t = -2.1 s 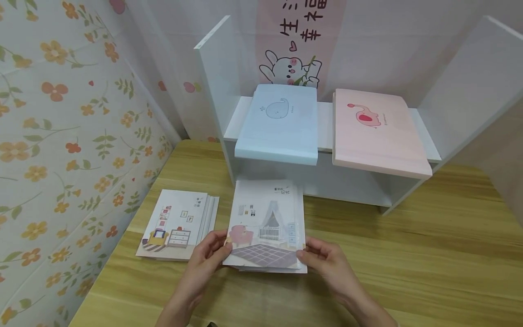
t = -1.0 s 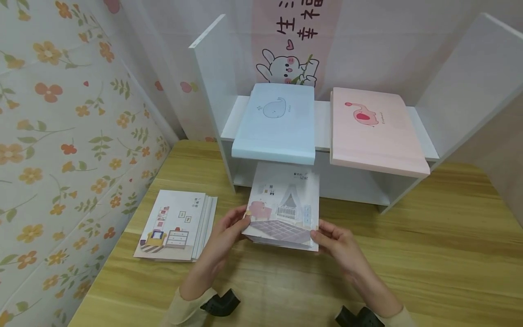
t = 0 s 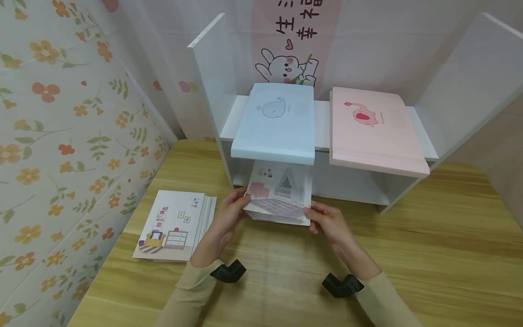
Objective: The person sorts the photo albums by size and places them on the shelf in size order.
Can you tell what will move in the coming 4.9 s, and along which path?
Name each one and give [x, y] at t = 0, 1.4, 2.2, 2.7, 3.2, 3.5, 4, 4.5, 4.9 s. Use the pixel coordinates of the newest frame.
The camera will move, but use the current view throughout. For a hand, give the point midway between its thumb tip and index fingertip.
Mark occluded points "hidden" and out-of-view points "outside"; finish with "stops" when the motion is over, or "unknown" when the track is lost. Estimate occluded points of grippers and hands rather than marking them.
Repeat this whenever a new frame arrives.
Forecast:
stack of white albums with pink armchair and gray rug cover: [281, 184] [279, 180] [277, 178] stops
left hand: [253, 192] [252, 182] [251, 188] [250, 189] [252, 184] [253, 183] [251, 186] [250, 193] [245, 199]
right hand: [306, 211] [303, 204] [304, 206] [303, 204] [303, 200] [305, 197] [302, 201] [297, 208] [293, 213]

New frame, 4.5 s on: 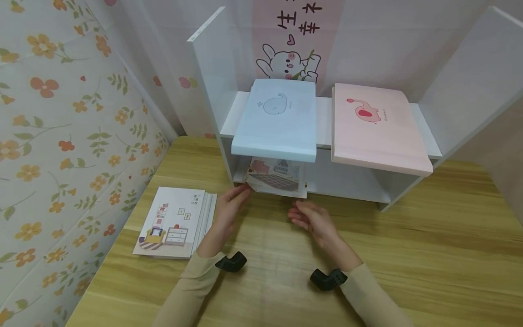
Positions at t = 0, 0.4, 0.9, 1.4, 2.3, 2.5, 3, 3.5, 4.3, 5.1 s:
left hand: [250, 190] [245, 196] [237, 202] [227, 209] [209, 220] [204, 222] [193, 227] [172, 232] [140, 233] [145, 241]
right hand: [298, 205] [293, 210] [287, 214] [279, 217] [259, 224] [255, 225] [245, 230] [234, 235] [214, 242] [213, 242]

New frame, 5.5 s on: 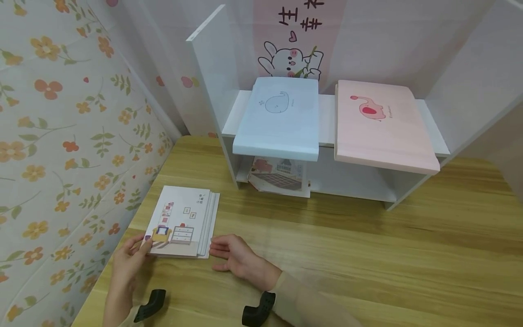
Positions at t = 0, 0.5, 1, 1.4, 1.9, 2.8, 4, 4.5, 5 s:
stack of white albums with yellow armchair and dresser cover: [180, 221] [178, 223] [177, 227] [179, 228] [181, 226] [203, 220] [247, 212] [270, 207] [302, 200]
left hand: [149, 240] [150, 240] [146, 244] [150, 245] [150, 247] [170, 245] [214, 236] [235, 231] [269, 219]
right hand: [213, 242] [209, 245] [205, 251] [207, 250] [214, 245] [240, 247] [283, 247] [305, 246] [335, 241]

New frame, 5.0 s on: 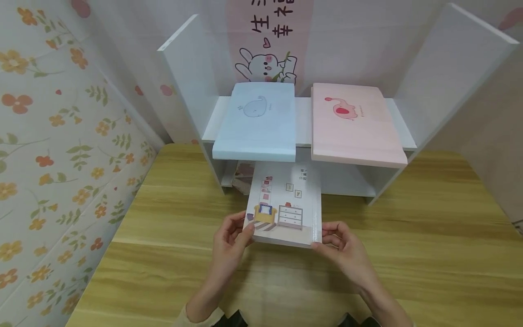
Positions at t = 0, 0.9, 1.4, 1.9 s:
stack of white albums with yellow armchair and dresser cover: [284, 200] [325, 187] [334, 181] [333, 177]
left hand: [254, 221] [298, 201] [310, 197] [311, 189]
right hand: [318, 238] [357, 222] [367, 212] [364, 207]

